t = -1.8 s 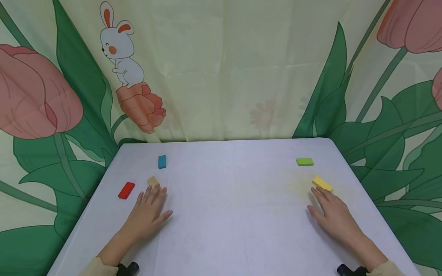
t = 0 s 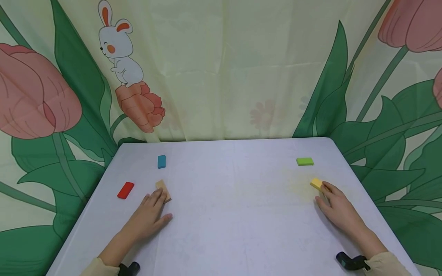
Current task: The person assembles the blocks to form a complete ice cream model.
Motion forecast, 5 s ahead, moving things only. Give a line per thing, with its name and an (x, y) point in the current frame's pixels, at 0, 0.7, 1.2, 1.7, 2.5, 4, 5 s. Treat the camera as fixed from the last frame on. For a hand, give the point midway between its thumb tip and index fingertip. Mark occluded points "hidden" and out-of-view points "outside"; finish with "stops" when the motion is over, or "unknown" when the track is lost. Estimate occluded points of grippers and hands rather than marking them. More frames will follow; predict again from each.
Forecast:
long natural wood block: (164, 190) (179, 195) (189, 197) (198, 199) (213, 207) (238, 218) (242, 219)
yellow block: (318, 185) (317, 184) (312, 184) (306, 183) (300, 184) (263, 183) (239, 189)
left hand: (170, 206) (185, 212) (193, 215) (201, 215) (216, 219) (242, 231) (246, 229)
right hand: (322, 193) (320, 193) (315, 193) (310, 192) (305, 191) (271, 190) (247, 196)

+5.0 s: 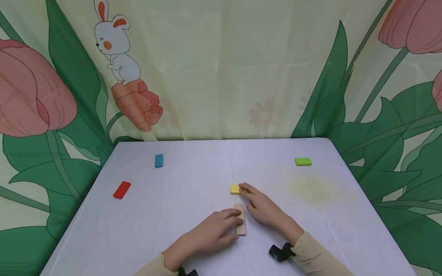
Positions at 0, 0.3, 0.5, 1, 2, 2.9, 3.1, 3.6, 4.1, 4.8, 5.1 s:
yellow block: (238, 189) (237, 190) (238, 190) (237, 190) (238, 197) stops
left hand: (244, 230) (235, 203) (229, 194) (228, 190) (228, 196) (228, 202) (229, 202) (243, 220) stops
right hand: (246, 196) (249, 193) (253, 190) (256, 190) (257, 198) (258, 202) (257, 202) (263, 199) (287, 182) (303, 164) (305, 166)

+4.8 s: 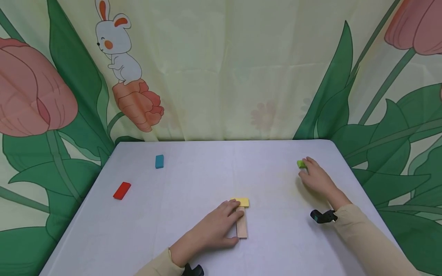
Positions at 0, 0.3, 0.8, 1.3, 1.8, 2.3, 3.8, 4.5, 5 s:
green block: (303, 163) (303, 163) (298, 166) (289, 168) (282, 170) (275, 173) (248, 182) (239, 185) (240, 184)
left hand: (243, 226) (243, 226) (243, 226) (244, 226) (244, 225) (243, 225) (244, 226) (244, 226) (235, 183)
right hand: (306, 166) (308, 168) (303, 172) (294, 174) (287, 176) (281, 179) (253, 190) (247, 191) (264, 177)

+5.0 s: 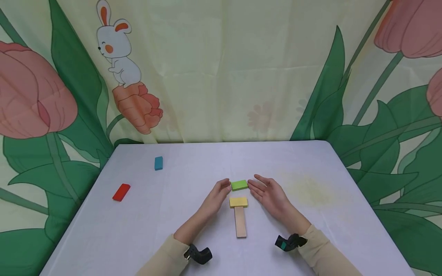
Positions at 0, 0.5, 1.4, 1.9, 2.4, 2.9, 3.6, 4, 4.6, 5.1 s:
red block: (122, 192) (122, 192) (122, 192) (122, 192) (122, 192) (122, 192) (123, 189) (123, 189) (157, 187) (189, 183)
left hand: (233, 184) (224, 181) (226, 188) (224, 194) (197, 202) (148, 199) (136, 204) (128, 200) (160, 201) (190, 197)

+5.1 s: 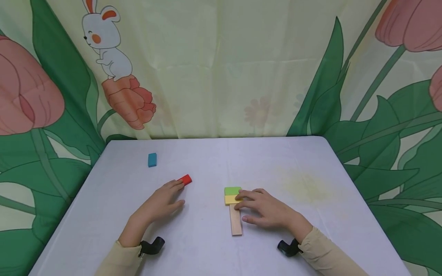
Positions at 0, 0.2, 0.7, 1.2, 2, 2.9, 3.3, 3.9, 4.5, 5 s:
red block: (184, 181) (193, 178) (208, 176) (219, 176) (229, 178) (229, 179) (232, 180) (233, 183) stops
left hand: (185, 195) (194, 193) (209, 190) (221, 188) (229, 185) (221, 178) (225, 180) (228, 184) (226, 187) (200, 184)
right hand: (241, 215) (241, 215) (240, 215) (240, 214) (239, 214) (243, 173) (246, 174) (246, 179) (245, 183) (236, 203)

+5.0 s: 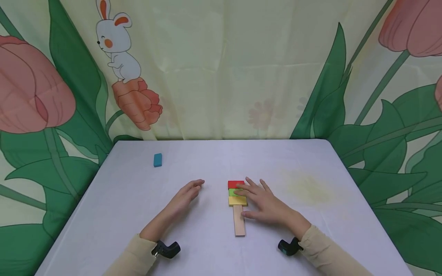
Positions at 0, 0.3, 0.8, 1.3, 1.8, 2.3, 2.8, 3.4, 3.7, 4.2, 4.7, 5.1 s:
blue block: (157, 159) (157, 159) (157, 159) (158, 160) (159, 161) (165, 163) (172, 164) (181, 165) (187, 165) (197, 166) (206, 167) (210, 168)
left hand: (204, 184) (185, 177) (164, 166) (157, 167) (159, 170) (163, 172) (168, 174) (176, 175) (182, 174) (192, 177) (200, 178) (205, 176)
right hand: (240, 204) (240, 215) stops

